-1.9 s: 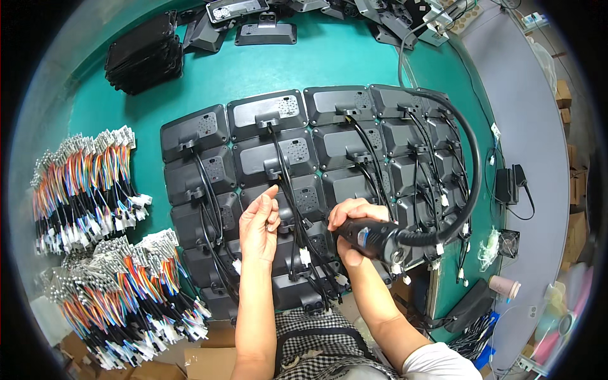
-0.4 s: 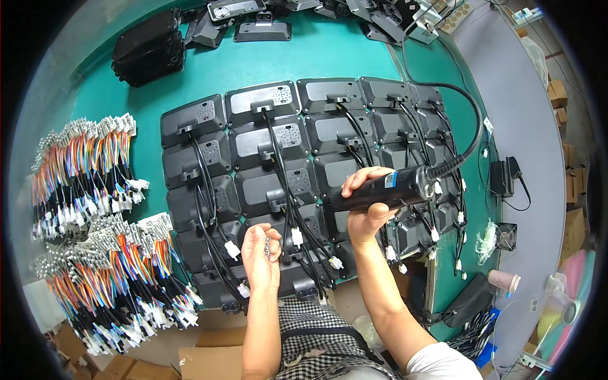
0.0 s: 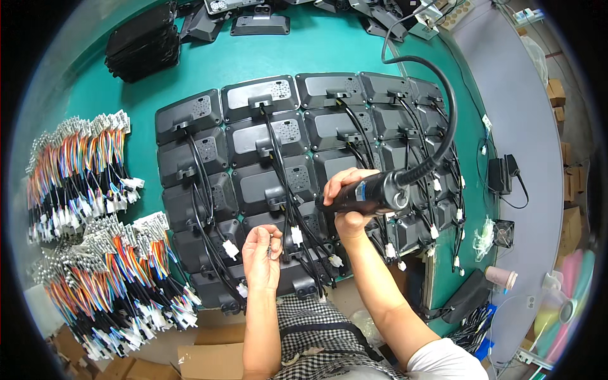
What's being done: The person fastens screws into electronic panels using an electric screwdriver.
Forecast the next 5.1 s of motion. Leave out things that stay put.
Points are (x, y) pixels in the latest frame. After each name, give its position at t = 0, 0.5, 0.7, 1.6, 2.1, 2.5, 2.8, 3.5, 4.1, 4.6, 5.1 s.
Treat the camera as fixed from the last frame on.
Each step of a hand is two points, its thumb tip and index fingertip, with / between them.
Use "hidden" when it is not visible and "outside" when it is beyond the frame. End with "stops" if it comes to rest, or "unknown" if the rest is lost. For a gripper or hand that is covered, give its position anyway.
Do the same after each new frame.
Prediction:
black electric screwdriver: (369, 194) (397, 198) (388, 243) (410, 255) (413, 249) (398, 243) (388, 261) (392, 241) (405, 274) (406, 271) (403, 251)
handful of small silver screws: (269, 251) (265, 257) (277, 267) (296, 276) (282, 276) (260, 249) (267, 247) (266, 250) (299, 293) (302, 294) (282, 295)
left hand: (260, 228)/(272, 230) (257, 231)/(268, 233) (270, 241)/(278, 244) (292, 256)/(298, 255) (271, 257)/(289, 254) (249, 230)/(258, 225) (256, 228)/(265, 226) (257, 229)/(265, 225) (301, 275)/(308, 272) (305, 275)/(313, 278) (273, 276)/(285, 273)
right hand: (349, 224)/(351, 178) (436, 219)/(394, 174) (443, 267)/(393, 217) (457, 280)/(417, 229) (451, 275)/(416, 224) (400, 272)/(389, 220) (381, 290)/(377, 236) (412, 261)/(381, 223) (450, 290)/(413, 250) (451, 284)/(415, 249) (411, 277)/(398, 229)

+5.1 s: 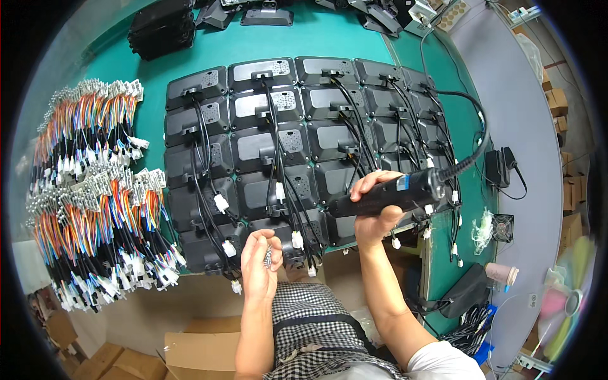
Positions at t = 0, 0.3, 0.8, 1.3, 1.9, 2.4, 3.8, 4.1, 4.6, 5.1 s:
black electric screwdriver: (389, 195) (383, 194) (378, 211) (375, 194) (400, 249) (407, 251) (395, 204) (376, 186) (371, 193) (371, 197)
handful of small silver screws: (268, 256) (272, 249) (272, 250) (272, 256) (296, 277) (282, 281) (274, 250) stops
left hand: (260, 235)/(273, 233) (262, 231)/(273, 231) (262, 233)/(273, 231) (268, 236)/(274, 233) (302, 259)/(309, 258) (269, 257)/(297, 265) (263, 229)/(274, 233) stops
right hand: (398, 216)/(384, 177) (380, 215)/(373, 177) (366, 243)/(367, 192) (377, 217)/(364, 180) (454, 270)/(415, 225) (433, 280)/(410, 230) (415, 225)/(396, 177) (376, 206)/(377, 158) (356, 211)/(366, 173) (358, 217)/(370, 176)

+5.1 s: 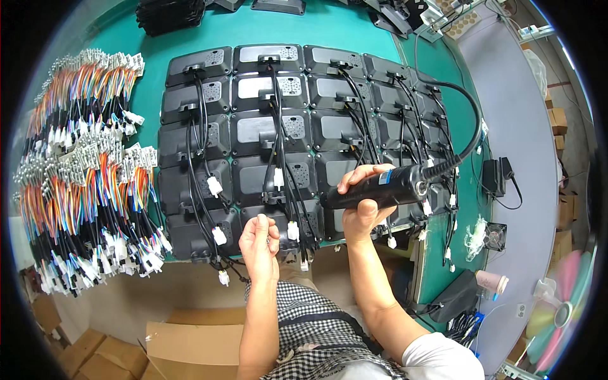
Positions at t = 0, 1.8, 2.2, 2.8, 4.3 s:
black electric screwdriver: (378, 189) (368, 187) (365, 187) (364, 183) (390, 235)
right hand: (365, 208)/(376, 167) (341, 207)/(361, 162) (337, 209)/(359, 163) (337, 205)/(354, 161) (385, 262)/(383, 214)

